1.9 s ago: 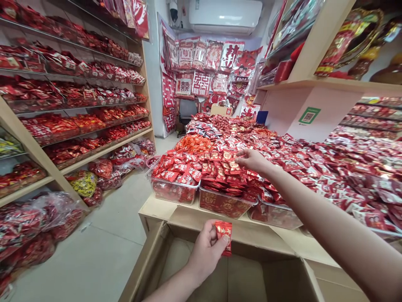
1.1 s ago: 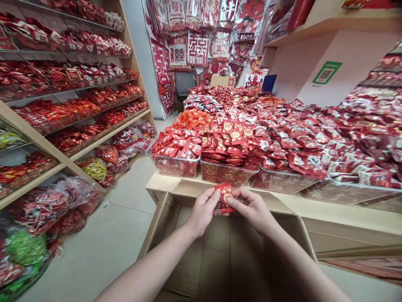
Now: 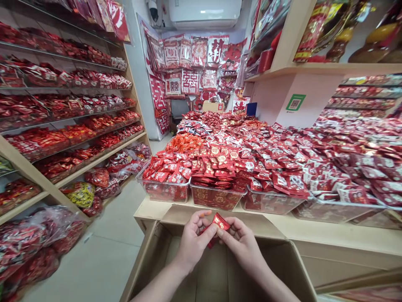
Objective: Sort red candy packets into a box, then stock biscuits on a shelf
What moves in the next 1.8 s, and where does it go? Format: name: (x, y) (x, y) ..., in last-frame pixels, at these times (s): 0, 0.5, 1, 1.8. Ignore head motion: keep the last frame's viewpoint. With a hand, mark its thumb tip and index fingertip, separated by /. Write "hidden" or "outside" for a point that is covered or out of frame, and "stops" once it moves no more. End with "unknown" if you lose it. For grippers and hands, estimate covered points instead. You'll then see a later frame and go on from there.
red candy packets: (219, 225) (225, 221) (236, 138) hidden
left hand: (216, 225)/(212, 214) (216, 227)/(214, 216) (213, 223)/(212, 215) (199, 146)/(195, 135)
right hand: (220, 231)/(222, 226) (224, 228)/(226, 221) (236, 139)/(239, 131) (223, 155)/(222, 154)

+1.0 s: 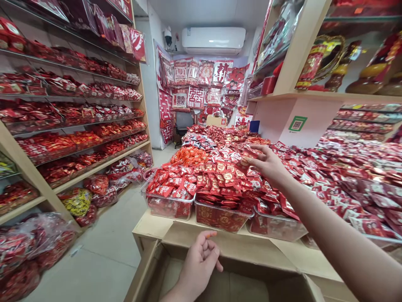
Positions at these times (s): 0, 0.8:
left hand: (220, 247)/(219, 237) (208, 162)/(204, 150)
right hand: (246, 158)/(248, 150) (233, 174)/(231, 172)

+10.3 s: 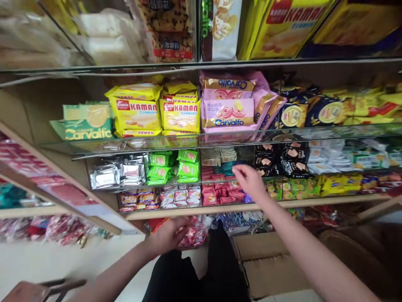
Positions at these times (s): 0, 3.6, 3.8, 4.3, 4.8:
stack of pale green biscuit packets: (211, 156) (209, 157) (218, 175) (221, 165) hidden
left hand: (189, 229)/(194, 228) (177, 240)/(180, 234) (212, 220)/(204, 192) (226, 198)/(216, 180) (171, 274)/(173, 266)
right hand: (236, 171)/(231, 171) (211, 167)/(208, 149) (217, 188)/(218, 162) (222, 183)/(224, 158) unknown

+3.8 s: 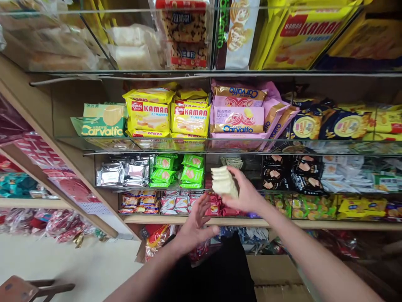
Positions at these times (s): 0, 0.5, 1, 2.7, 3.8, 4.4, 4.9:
stack of pale green biscuit packets: (223, 182) (227, 172) hidden hidden (240, 176) stops
cardboard box of biscuit packets: (276, 279) (276, 279) (276, 279) (310, 260) outside hidden outside
left hand: (215, 230)/(208, 198) (231, 207)/(221, 187) (164, 289)/(167, 280) (263, 267)/(262, 258) (325, 262)/(323, 262) (273, 235)/(278, 224) (189, 213)/(194, 208)

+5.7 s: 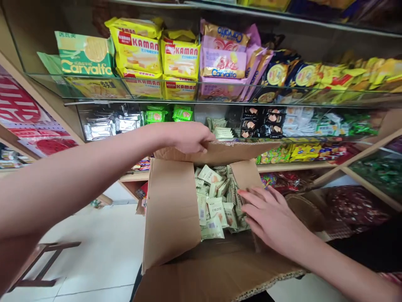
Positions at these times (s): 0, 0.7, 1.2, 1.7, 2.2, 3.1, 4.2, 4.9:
cardboard box of biscuit packets: (210, 218) (216, 201) (221, 217) (222, 226) (220, 215) (226, 227) (192, 210) (206, 189)
left hand: (204, 152)/(205, 150) (221, 136)/(229, 129) (213, 186)/(224, 172) (187, 165)/(205, 146) (160, 195)/(161, 186) (183, 190)/(182, 190) (175, 169)/(179, 151) (197, 164)/(196, 165)
right hand: (248, 219)/(243, 216) (262, 196)/(255, 189) (277, 206)/(275, 192) (254, 178)/(248, 172) (250, 176)/(250, 170) (280, 281)/(278, 247) (266, 228)/(259, 206) unknown

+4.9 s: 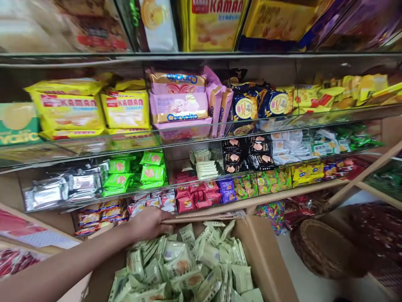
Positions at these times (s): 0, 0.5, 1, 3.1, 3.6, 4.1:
cardboard box of biscuit packets: (188, 264) (197, 245) (202, 270) (178, 222) stops
pair of pale green biscuit packets: hidden hidden hidden hidden (189, 169) (196, 194)
left hand: (172, 227)/(174, 225) (183, 203)/(183, 203) (186, 216)/(185, 212) (189, 234)/(200, 230) (182, 189)/(173, 177) (192, 189)/(192, 182)

